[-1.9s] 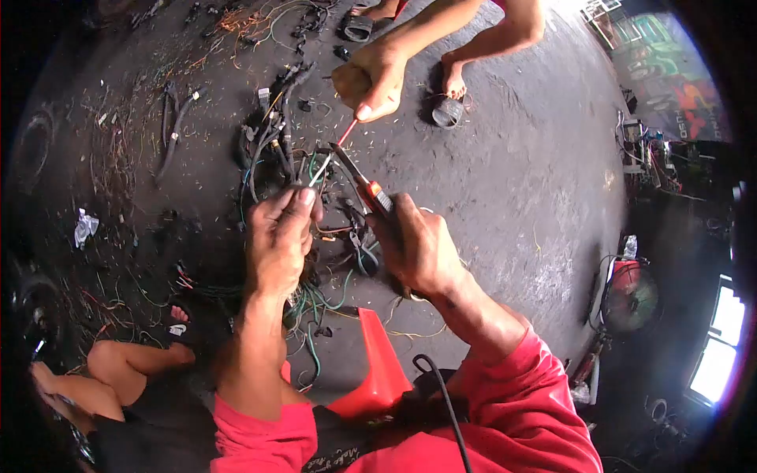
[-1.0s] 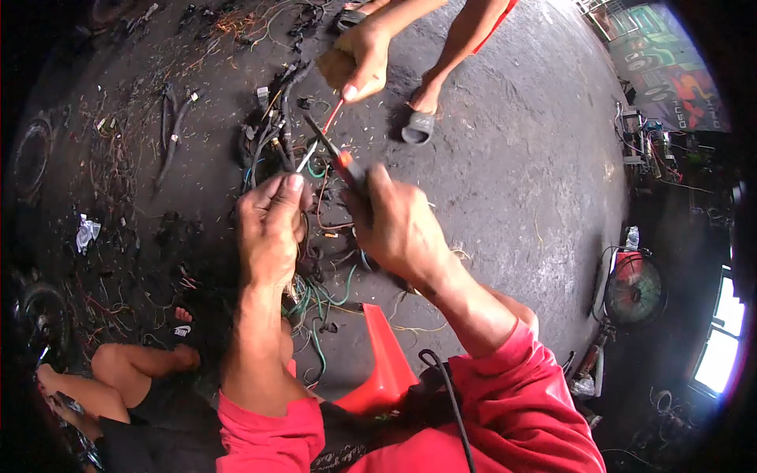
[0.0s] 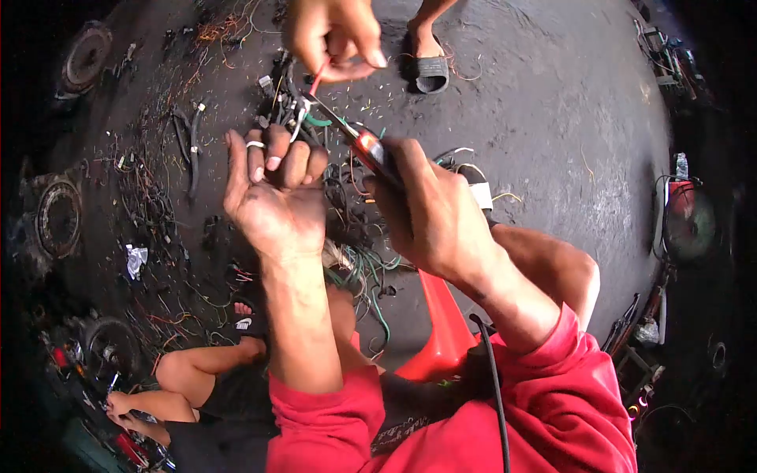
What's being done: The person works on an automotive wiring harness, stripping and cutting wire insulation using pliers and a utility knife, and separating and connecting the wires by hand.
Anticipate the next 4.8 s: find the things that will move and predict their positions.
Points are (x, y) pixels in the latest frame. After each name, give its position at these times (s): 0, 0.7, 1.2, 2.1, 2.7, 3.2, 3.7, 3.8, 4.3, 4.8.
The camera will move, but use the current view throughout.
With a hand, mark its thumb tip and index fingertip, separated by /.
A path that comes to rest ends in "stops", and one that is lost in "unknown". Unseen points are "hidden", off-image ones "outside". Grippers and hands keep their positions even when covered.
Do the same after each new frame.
orange and black utility knife: (370, 149) (366, 166) (368, 161) (390, 181) (316, 135) (355, 145) (348, 181) (341, 186) (348, 134) (429, 156)
spliced red, white and green wires: (305, 105) (301, 129) (282, 121) (290, 133) (301, 141) (328, 144) (342, 181) (313, 202) (307, 204) (371, 153)
left hand: (224, 132)/(251, 175) (222, 147)/(248, 186) (197, 152)/(230, 178) (208, 154)/(235, 190) (229, 144)/(273, 154) (284, 142)/(328, 173) (316, 199)/(334, 228) (276, 210)/(323, 221) (274, 204)/(314, 236) (304, 182)/(334, 227)
right hand: (382, 189)/(390, 152) (385, 197)/(397, 186) (380, 198)/(393, 178) (393, 211)/(409, 191) (363, 191)/(367, 176) (418, 195)/(430, 182) (390, 159)/(395, 174) (389, 179)/(407, 177) (384, 169)/(376, 127) (388, 158)/(386, 183)

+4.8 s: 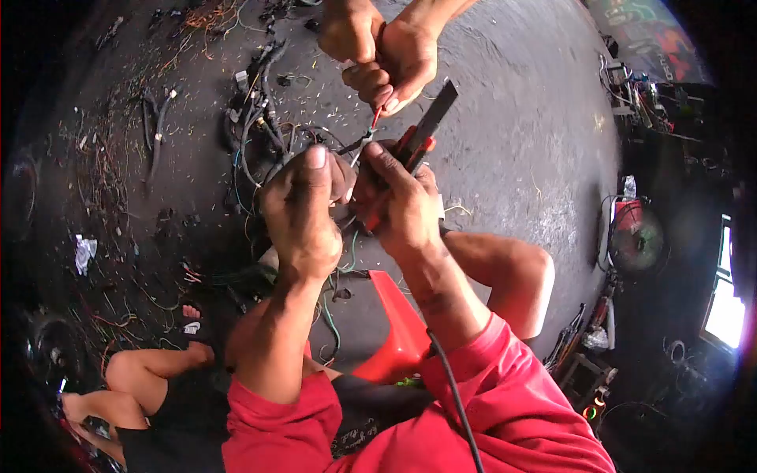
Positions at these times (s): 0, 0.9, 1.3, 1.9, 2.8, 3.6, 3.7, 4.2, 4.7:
orange and black utility knife: (413, 148) (449, 205) (404, 227) (426, 220) (368, 271) stops
spliced red, white and green wires: (368, 136) (387, 184) (360, 128) (353, 209) (389, 326) outside outside (402, 466) outside
left hand: (312, 148)/(328, 198) (270, 138)/(275, 190) (261, 125)/(274, 172) (238, 223)/(263, 274) (255, 336)/(290, 371) outside outside (379, 460)/(364, 445) outside
right hand: (376, 146)/(372, 169) (410, 206)/(403, 213) (390, 251)/(395, 218) (409, 229)/(402, 226) (463, 200)/(443, 229) outside (558, 462)/(540, 462) (606, 341)/(571, 392) outside

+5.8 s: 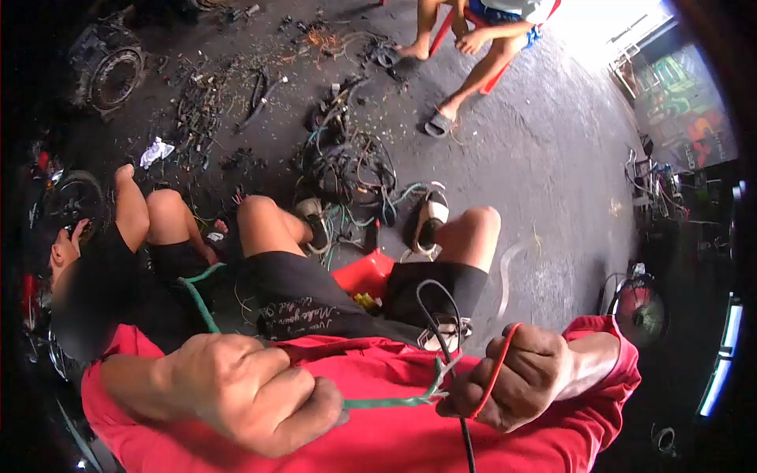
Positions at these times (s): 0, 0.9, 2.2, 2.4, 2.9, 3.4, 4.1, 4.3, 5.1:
spliced red, white and green wires: (428, 397) (349, 262) (354, 274) (354, 277) (342, 264) (332, 252) (316, 227) (316, 235) (236, 231)
left hand: (330, 402)/(299, 393) (309, 282)/(307, 274) (345, 273)/(350, 276) (344, 279)/(348, 284) (342, 271)/(345, 263) (323, 223)/(329, 235) (298, 175)/(304, 187) (265, 163)/(275, 181) (182, 119)/(189, 161)
right hand: (450, 381)/(477, 377) (409, 298)/(408, 255) (360, 276)/(360, 276) (361, 273)/(357, 280) (351, 273)/(351, 276) (338, 274)/(347, 283) (329, 222)/(321, 229) (334, 240)/(327, 250) (326, 228)/(341, 206)

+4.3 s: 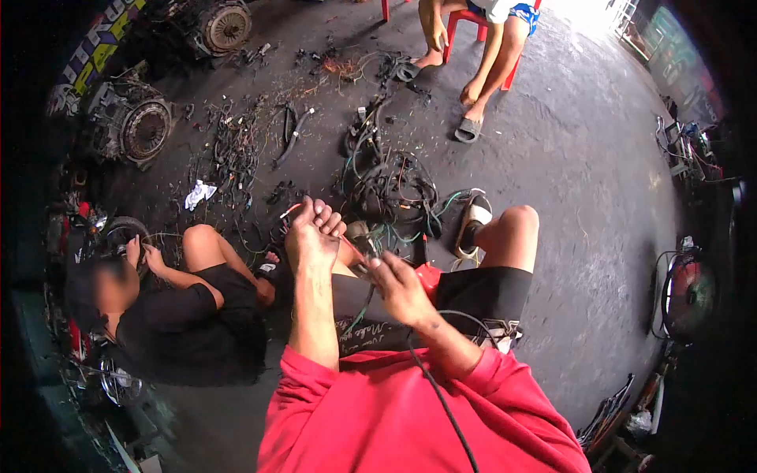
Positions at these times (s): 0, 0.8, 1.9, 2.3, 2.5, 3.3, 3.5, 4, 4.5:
spliced red, white and green wires: (358, 254) (280, 258) (354, 256) (380, 256) (378, 257) (386, 257) (391, 256) (361, 153) (350, 111)
left hand: (302, 194)/(314, 209) (216, 165)/(228, 200) (348, 266)/(340, 257) (367, 270)/(368, 257) (366, 267)/(365, 255) (380, 279)/(377, 265) (384, 275)/(384, 264) (368, 193)/(377, 196) (350, 141)/(357, 143)
right hand: (375, 257)/(370, 268) (365, 247)/(377, 224) (411, 250)/(412, 241) (388, 263)/(396, 249) (407, 247)/(410, 247) (404, 251)/(402, 247) (408, 231)/(405, 232) (402, 125)/(404, 118) (425, 266)/(437, 260)

